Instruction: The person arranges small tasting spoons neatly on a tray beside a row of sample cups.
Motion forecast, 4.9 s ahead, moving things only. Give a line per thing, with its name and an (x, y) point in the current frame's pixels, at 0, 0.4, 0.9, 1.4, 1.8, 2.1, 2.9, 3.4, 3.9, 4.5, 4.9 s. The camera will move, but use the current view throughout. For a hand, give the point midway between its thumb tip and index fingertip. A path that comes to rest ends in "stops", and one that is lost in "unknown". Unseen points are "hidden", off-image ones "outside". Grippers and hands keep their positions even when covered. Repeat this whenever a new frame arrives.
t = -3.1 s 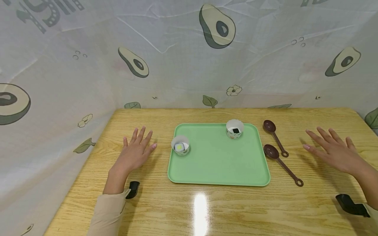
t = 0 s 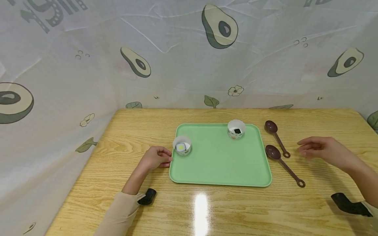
dark brown plastic spoon: (285, 165) (285, 165) (285, 165) (285, 165) (284, 165) (284, 166) (287, 161) (283, 157) (274, 154) (266, 151) (259, 149)
right hand: (295, 147) (287, 154) (284, 159) (281, 161) (280, 164) (281, 164) (283, 159) (279, 155) (270, 152) (261, 151) (256, 148)

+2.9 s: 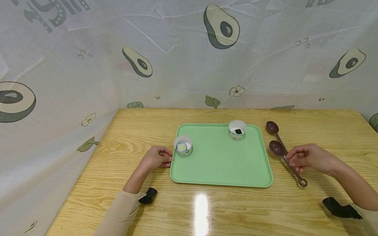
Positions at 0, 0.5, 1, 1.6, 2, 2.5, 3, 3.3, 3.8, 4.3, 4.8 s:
dark brown plastic spoon: (288, 162) (284, 157) (275, 154) (267, 152) (260, 150) (255, 147) (248, 144) (244, 145) (240, 146) (235, 146) (228, 147)
right hand: (284, 160) (280, 156) (272, 152) (262, 151) (257, 149) (251, 146) (244, 143) (240, 143) (236, 144) (230, 145) (223, 146)

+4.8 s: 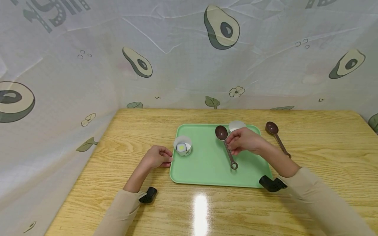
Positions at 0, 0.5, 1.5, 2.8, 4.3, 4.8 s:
dark brown plastic spoon: (227, 147) (219, 148) (211, 151) (206, 153) stops
right hand: (223, 146) (216, 147) (207, 151) (203, 152) (224, 136) (235, 129)

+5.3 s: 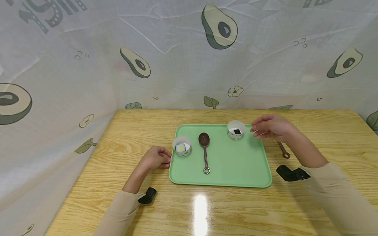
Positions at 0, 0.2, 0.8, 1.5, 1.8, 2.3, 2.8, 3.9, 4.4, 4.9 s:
right hand: (248, 125) (252, 125) (260, 124) (270, 125) (273, 126) (275, 130) (273, 134) (271, 137) stops

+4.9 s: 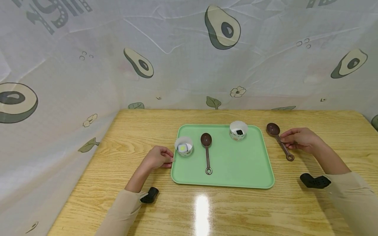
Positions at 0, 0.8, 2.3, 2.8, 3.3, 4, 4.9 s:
dark brown plastic spoon: (281, 141) (278, 141) (264, 145) (259, 149) (257, 150) stops
right hand: (275, 138) (272, 138) (260, 142) (255, 146) stops

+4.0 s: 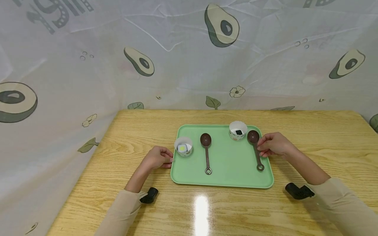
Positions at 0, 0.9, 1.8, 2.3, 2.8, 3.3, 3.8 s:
right hand: (252, 147) (253, 147) (257, 146) (261, 145) (267, 142) (275, 139) (281, 138)

